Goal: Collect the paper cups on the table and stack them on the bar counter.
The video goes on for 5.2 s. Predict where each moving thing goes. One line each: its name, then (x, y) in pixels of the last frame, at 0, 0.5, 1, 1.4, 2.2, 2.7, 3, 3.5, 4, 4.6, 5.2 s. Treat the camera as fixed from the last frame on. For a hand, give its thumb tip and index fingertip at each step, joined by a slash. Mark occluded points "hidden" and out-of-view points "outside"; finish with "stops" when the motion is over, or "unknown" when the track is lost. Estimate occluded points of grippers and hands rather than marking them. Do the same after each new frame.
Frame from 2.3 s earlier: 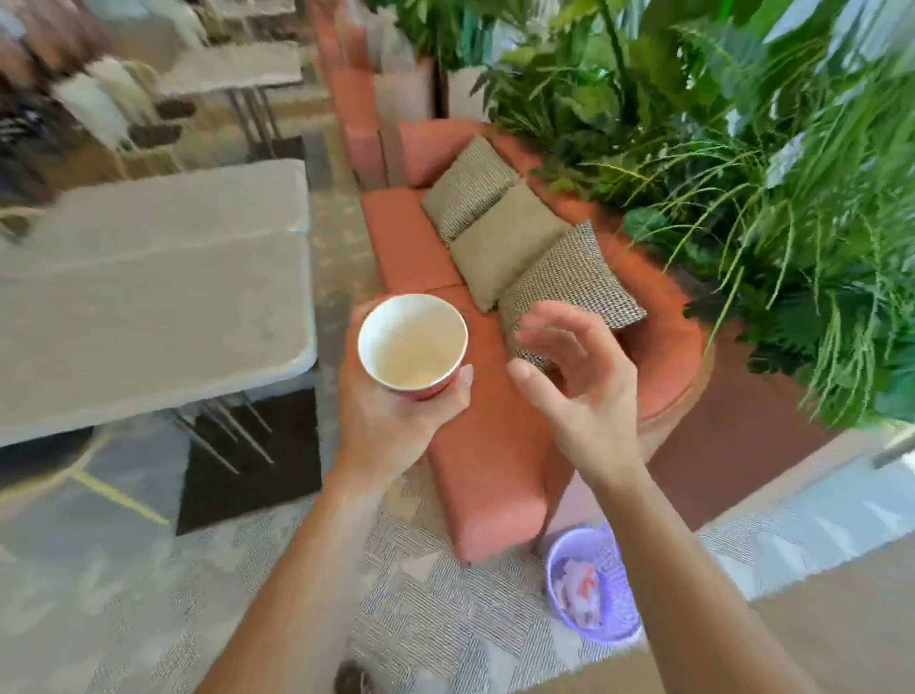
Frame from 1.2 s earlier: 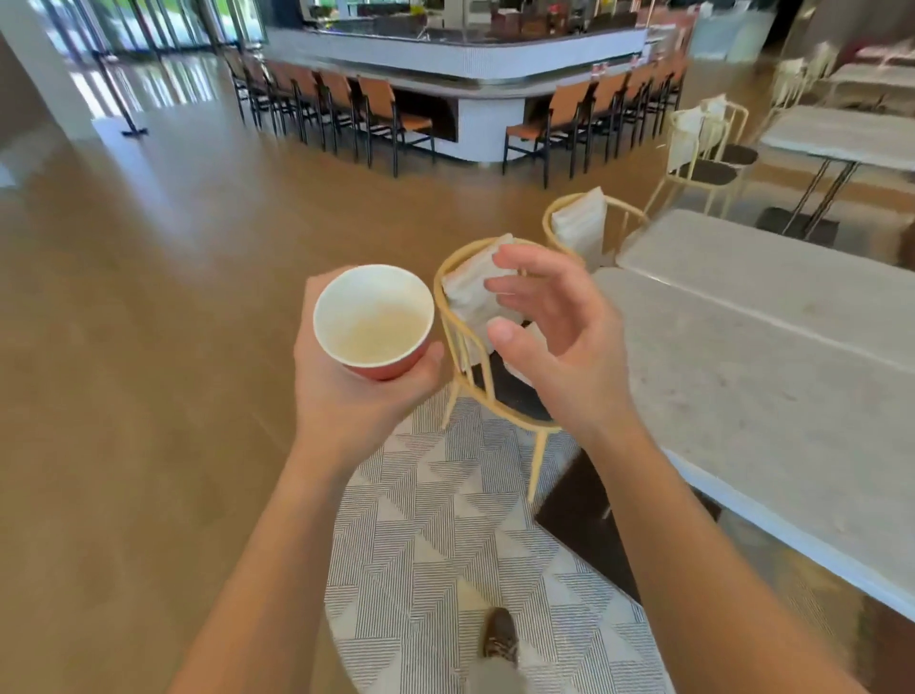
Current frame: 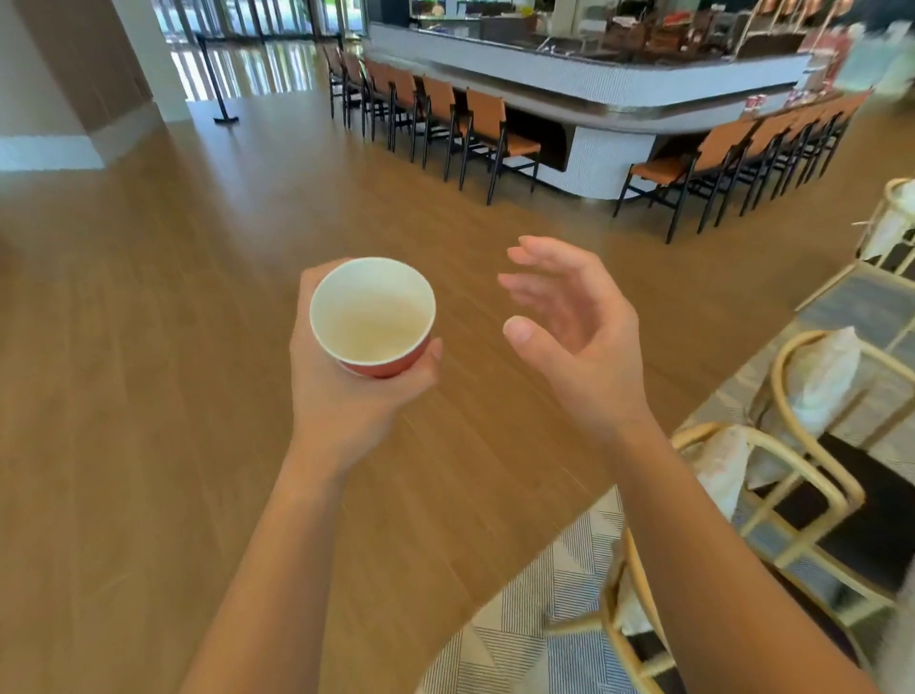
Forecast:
red paper cup: (373, 318) (453, 165) (532, 125) (581, 81) (696, 62) (717, 56) (741, 54) (810, 46) (824, 57) (858, 53) (891, 46)
left hand: (433, 343)/(366, 272) (480, 187)/(455, 142) (552, 140)/(534, 109) (594, 95)/(583, 69) (707, 71)/(701, 52) (727, 62)/(719, 48) (750, 61)/(745, 46) (818, 53)/(814, 37) (833, 61)/(827, 52) (866, 57)/(861, 49) (900, 49)/(893, 43)
right hand: (502, 299)/(527, 238) (520, 147)/(540, 127) (576, 112)/(593, 103) (609, 72)/(629, 68) (730, 55)/(745, 52) (743, 48)/(756, 44) (765, 50)/(778, 46) (832, 45)/(844, 42) (847, 51)/(857, 48) (878, 49)/(888, 47) (914, 42)/outside

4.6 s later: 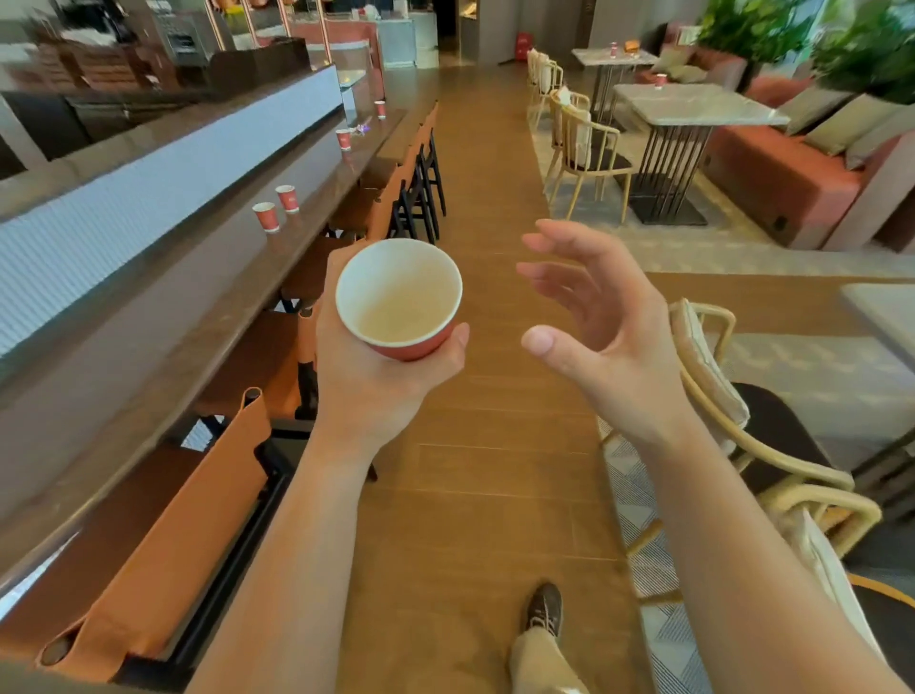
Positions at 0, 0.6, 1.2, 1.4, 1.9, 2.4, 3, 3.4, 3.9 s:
red paper cup: (400, 299) (474, 112) (453, 66) (459, 70) (483, 37) (470, 47) (477, 36) (488, 20) (477, 23)
left hand: (463, 325)/(396, 252) (506, 119)/(470, 96) (472, 69)/(450, 54) (476, 73)/(456, 60) (497, 39)/(481, 30) (483, 48)/(468, 43) (487, 37)/(477, 32) (497, 25)/(488, 14) (484, 26)/(476, 16)
right hand: (527, 316)/(543, 230) (543, 96)/(544, 79) (489, 50)/(494, 42) (491, 54)/(496, 48) (510, 26)/(513, 20) (494, 34)/(496, 31) (495, 26)/(497, 24) (505, 12)/(504, 10) (489, 16)/(487, 14)

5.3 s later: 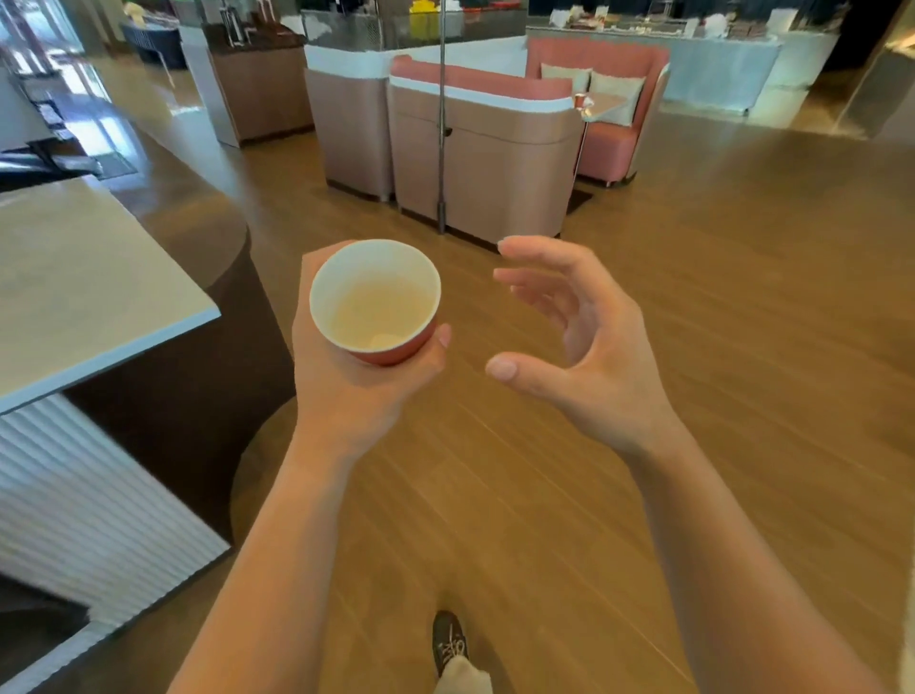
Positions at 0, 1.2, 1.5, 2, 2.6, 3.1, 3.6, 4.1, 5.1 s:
red paper cup: (376, 302) (371, 77) (336, 87) (295, 57) (291, 35) (272, 42) (261, 29) (265, 17) (235, 16)
left hand: (453, 331)/(373, 255) (403, 66)/(377, 45) (363, 74)/(337, 60) (317, 46)/(294, 34) (311, 27)/(292, 16) (287, 36)/(270, 24) (273, 21)/(259, 13) (278, 11)/(264, 5) (244, 11)/(233, 5)
right hand: (485, 352)/(506, 248) (420, 52)/(420, 31) (376, 59)/(376, 42) (327, 23)/(327, 17) (313, 14)/(313, 6) (287, 18)/(285, 14) (275, 15)/(275, 9) outside (245, 2)/(244, 1)

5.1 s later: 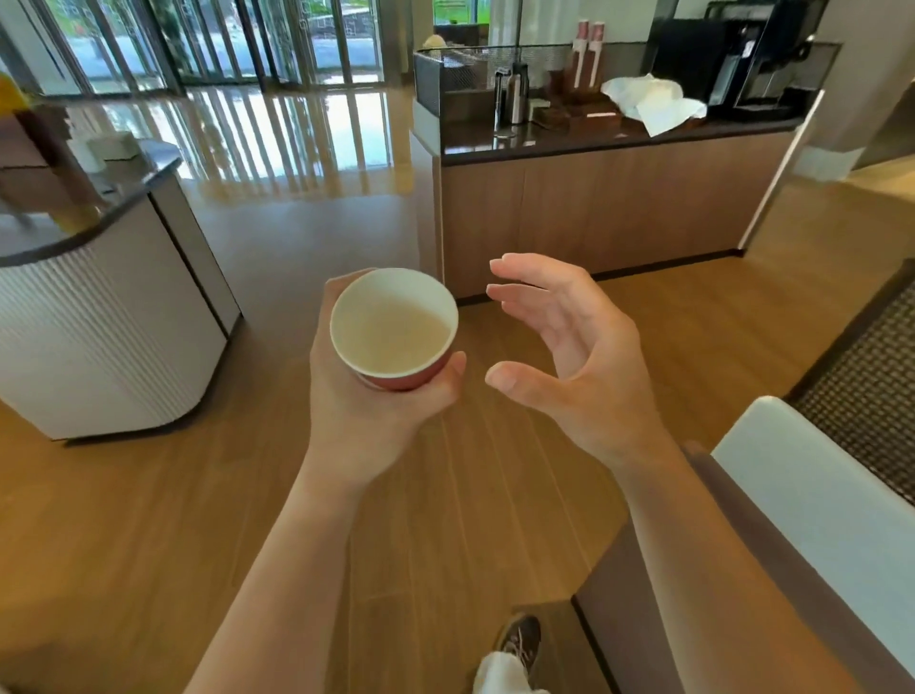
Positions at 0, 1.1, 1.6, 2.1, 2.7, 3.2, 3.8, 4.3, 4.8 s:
red paper cup: (395, 328) (676, 120) (896, 164) outside outside outside outside stops
left hand: (464, 355)/(394, 283) (697, 134)/(687, 94) (897, 188)/outside outside outside outside outside outside outside
right hand: (491, 345)/(501, 257) (703, 113)/(731, 105) (901, 166)/outside outside outside outside outside outside outside

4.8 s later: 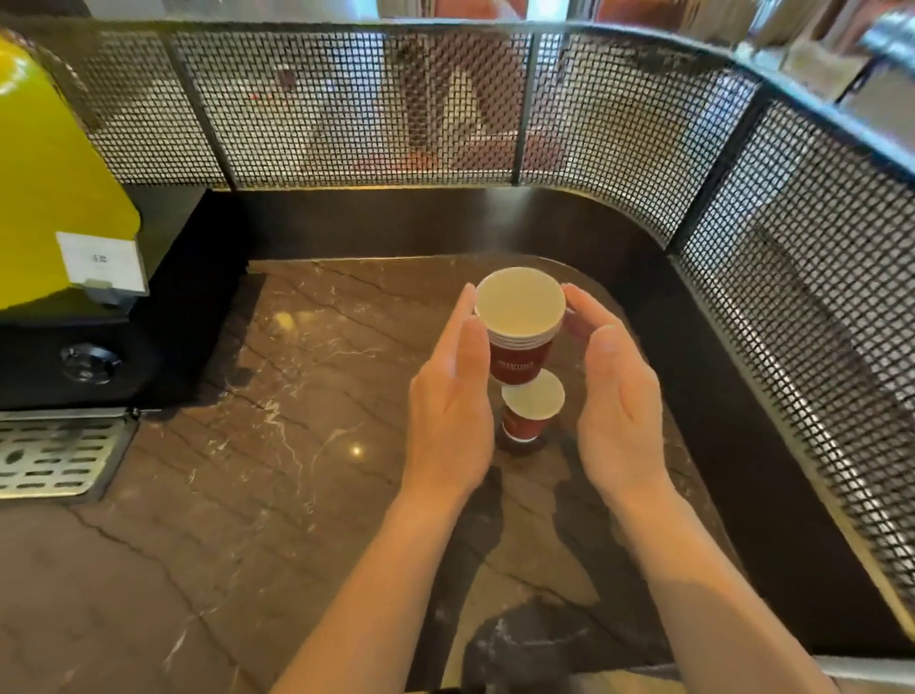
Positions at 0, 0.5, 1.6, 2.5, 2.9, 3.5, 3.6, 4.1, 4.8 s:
stack of red paper cups: (519, 323) (550, 358) (412, 389) hidden hidden hidden hidden hidden hidden
left hand: (485, 326)/(475, 278) (531, 343)/(516, 311) (384, 371)/(364, 351) unknown
right hand: (607, 324)/(560, 288) (614, 361)/(591, 330) (435, 397)/(439, 357) unknown

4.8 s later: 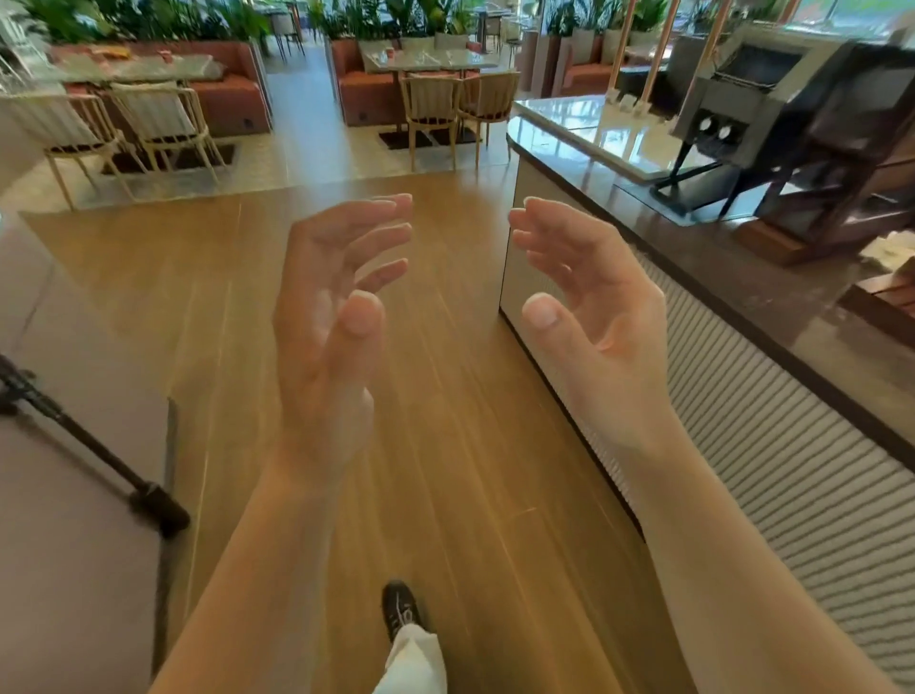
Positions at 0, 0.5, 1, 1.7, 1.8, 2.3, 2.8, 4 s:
left hand: (372, 264)/(386, 205) (355, 38)/(370, 37) (433, 4)/(442, 6) outside outside outside outside outside
right hand: (526, 277)/(530, 212) (427, 62)/(446, 50) (470, 26)/(479, 19) (426, 1)/outside outside (438, 1)/(442, 1) outside outside

